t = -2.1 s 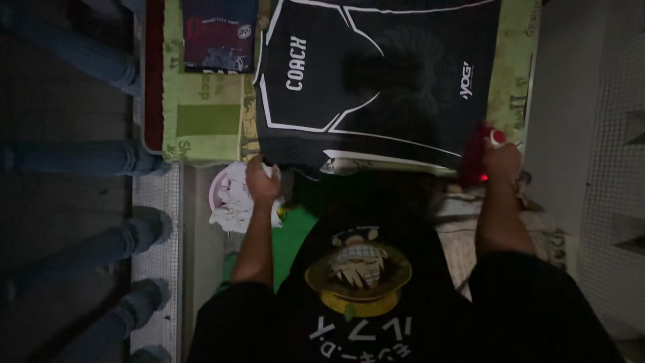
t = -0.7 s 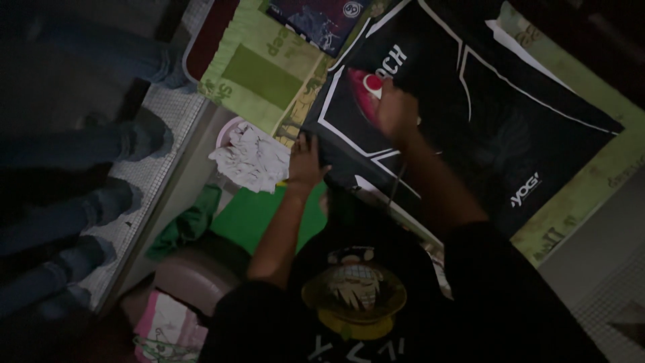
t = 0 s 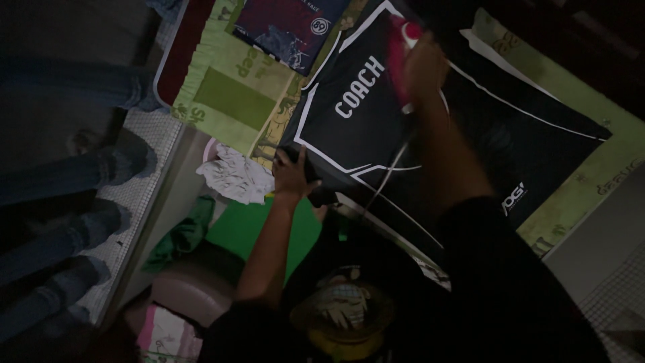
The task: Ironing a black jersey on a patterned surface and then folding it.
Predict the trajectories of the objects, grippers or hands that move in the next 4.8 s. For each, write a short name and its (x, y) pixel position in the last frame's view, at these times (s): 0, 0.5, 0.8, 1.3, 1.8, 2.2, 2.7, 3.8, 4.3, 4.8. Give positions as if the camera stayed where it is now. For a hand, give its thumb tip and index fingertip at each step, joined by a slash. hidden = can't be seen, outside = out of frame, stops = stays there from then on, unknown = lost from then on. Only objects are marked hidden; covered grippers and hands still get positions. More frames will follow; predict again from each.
red clothes iron: (407, 58) (451, 72) (476, 94) (522, 130) (572, 155) (540, 180) (483, 203) (447, 217) (352, 174) (306, 158)
black COACH jersey: (433, 136) (433, 136) (433, 136) (433, 136) (433, 136) (433, 136) (433, 136) (433, 136) (386, 135) (397, 146)
left hand: (320, 184)/(302, 143) (321, 183)/(301, 139) (318, 181)/(299, 137) (317, 186)/(298, 140) (318, 184)/(297, 141) (298, 132)/(284, 121) (286, 108)/(281, 102) (273, 109)/(262, 115) (249, 143)/(240, 146) (263, 180)/(254, 190)
right hand: (410, 45)/(425, 42) (459, 60)/(476, 63) (483, 81)/(497, 90) (538, 114)/(548, 127) (590, 146)/(605, 157) (537, 183)/(557, 185) (481, 201)/(490, 211) (445, 218)/(462, 223) (352, 184)/(361, 163) (298, 162)/(307, 151)

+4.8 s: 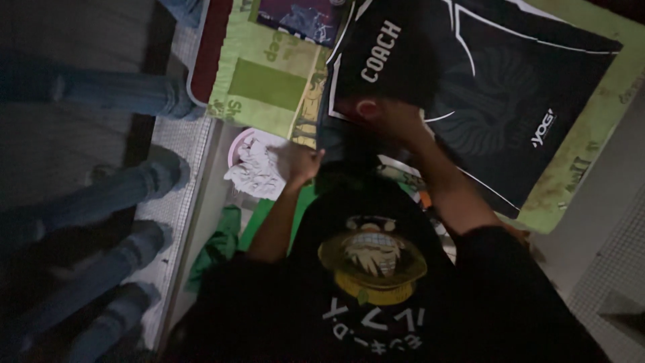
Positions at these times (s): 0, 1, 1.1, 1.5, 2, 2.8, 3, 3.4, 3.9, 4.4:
red clothes iron: (375, 113) (351, 114) (361, 115) (431, 137) (508, 173) (551, 139) (556, 132) (602, 104) (636, 112) (581, 107)
black COACH jersey: (460, 89) (460, 88) (455, 86) (438, 83) (440, 75) (458, 69) stops
left hand: (326, 150)/(317, 163) (315, 157)/(311, 164) (312, 157)/(311, 167) (311, 179)/(304, 167) (309, 161)/(308, 164) (418, 181)/(434, 163) (418, 184)/(436, 169) (415, 182)/(426, 169) (439, 189)/(455, 185) (443, 190)/(464, 191)
right hand: (369, 117)/(374, 107) (346, 120)/(344, 104) (355, 120)/(353, 104) (427, 140)/(430, 125) (503, 177)/(511, 162) (545, 142)/(556, 129) (550, 135)/(558, 126) (604, 96)/(615, 106) (627, 110)/(640, 95) (562, 116)/(568, 97)

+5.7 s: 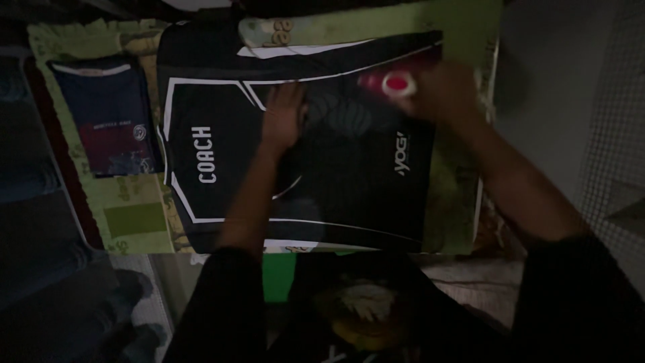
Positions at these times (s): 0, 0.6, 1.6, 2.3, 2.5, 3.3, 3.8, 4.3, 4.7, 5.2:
red clothes iron: (403, 85) (362, 115) (398, 46) (297, 130) (290, 111) (250, 126) (236, 138) (211, 110) (209, 130) (207, 119)
left hand: (305, 109)/(301, 86) (249, 47)/(251, 39) (203, 53)/(200, 42) (184, 78)/(169, 73) (182, 79)/(170, 75) (178, 100)/(170, 96) (187, 118)/(171, 117) (184, 147)/(180, 145) (185, 146)/(179, 145) (200, 147)/(192, 142)
right hand: (393, 101)/(404, 83) (347, 132)/(370, 128) (385, 45)/(413, 35) (289, 154)/(308, 136) (287, 124)/(294, 106) (246, 144)/(246, 124) (229, 154)/(249, 140) (202, 115)/(221, 99) (202, 147)/(206, 120) (201, 125)/(211, 103)

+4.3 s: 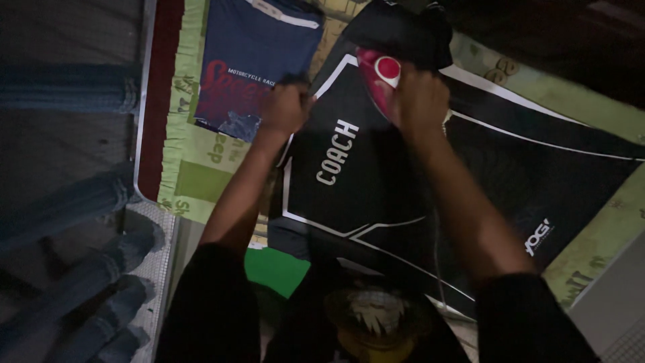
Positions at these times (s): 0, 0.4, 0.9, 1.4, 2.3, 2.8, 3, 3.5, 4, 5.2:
red clothes iron: (389, 85) (379, 104) (374, 89) (375, 80) (355, 175) (350, 217) (333, 214) (347, 230) (417, 260) (601, 247)
black COACH jersey: (431, 190) (431, 190) (431, 190) (431, 190) (431, 190) (431, 190) (431, 190) (431, 190) (422, 208) (449, 201)
left hand: (314, 99)/(306, 93) (311, 96)/(302, 90) (311, 102)/(304, 92) (303, 98)/(295, 96) (303, 186)/(298, 190) (298, 220)/(280, 215) (291, 231)/(281, 231) (278, 244)/(269, 249) (288, 244)/(279, 250) (333, 222)/(331, 210)
right hand: (379, 84)/(405, 78) (364, 118)/(377, 91) (366, 92)/(388, 75) (377, 83)/(394, 76) (351, 181)/(369, 168) (346, 226)/(368, 228) (329, 227)/(350, 230) (343, 238)/(359, 239) (411, 268)/(422, 255) (593, 262)/(590, 257)

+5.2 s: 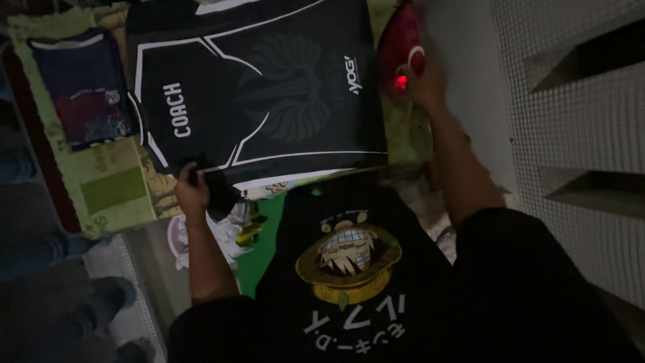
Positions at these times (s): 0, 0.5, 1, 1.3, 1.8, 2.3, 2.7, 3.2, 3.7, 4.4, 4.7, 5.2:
red clothes iron: (402, 52) (422, 63) (402, 78) stops
black COACH jersey: (258, 91) (267, 82) (272, 81) (275, 81) (289, 75) (263, 88) (253, 75) (256, 76) (254, 82) (237, 77) (229, 83) (232, 83)
left hand: (201, 171)/(193, 163) (197, 174)/(192, 170) (193, 187)/(189, 186) (206, 197)/(183, 196) (221, 209)/(222, 219) (166, 184)/(162, 205) (125, 141)/(130, 161) (106, 108)/(112, 129) (123, 147)/(126, 153) (119, 159)/(109, 146) (149, 130)/(157, 103) (144, 113)/(140, 91)
right hand: (401, 67)/(406, 67) (416, 80)/(430, 76) (410, 124)/(422, 118) (394, 140)/(410, 141) (402, 142)/(399, 144) (408, 117)/(401, 123) (391, 95)/(388, 93) (378, 74)/(366, 75) (344, 95)/(351, 66) (335, 88)/(352, 58) (318, 90)/(308, 64) (338, 87)/(340, 84)

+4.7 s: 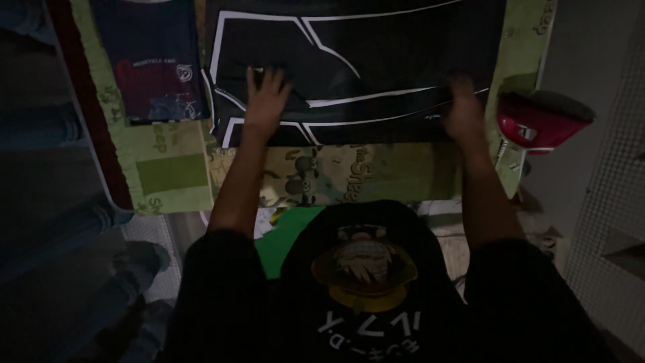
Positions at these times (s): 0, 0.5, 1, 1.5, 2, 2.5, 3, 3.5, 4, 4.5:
red clothes iron: (540, 122) (540, 122) (540, 122) (540, 122) (540, 122) (540, 122) (540, 122) (539, 131) (528, 128) (357, 119)
black COACH jersey: (353, 69) (356, 70) (359, 72) (359, 72) (359, 72) (370, 71) (360, 73) (353, 76) stops
left hand: (270, 101)/(287, 76) (268, 80)/(269, 57) (292, 110)/(296, 104) (314, 115)/(316, 89) (224, 121)/(204, 107) (236, 130)/(231, 132) (224, 129)/(218, 126) (270, 146)/(266, 130) (307, 161)/(310, 147) (271, 132)/(260, 109)
right hand: (448, 106)/(451, 76) (461, 103)/(463, 100) (414, 122)/(421, 99) (452, 119)/(478, 96) (465, 138)/(487, 120) (482, 144)/(481, 149) (493, 143)/(503, 150) (523, 133)/(552, 136) (563, 137)/(559, 134) (366, 122)/(374, 106)

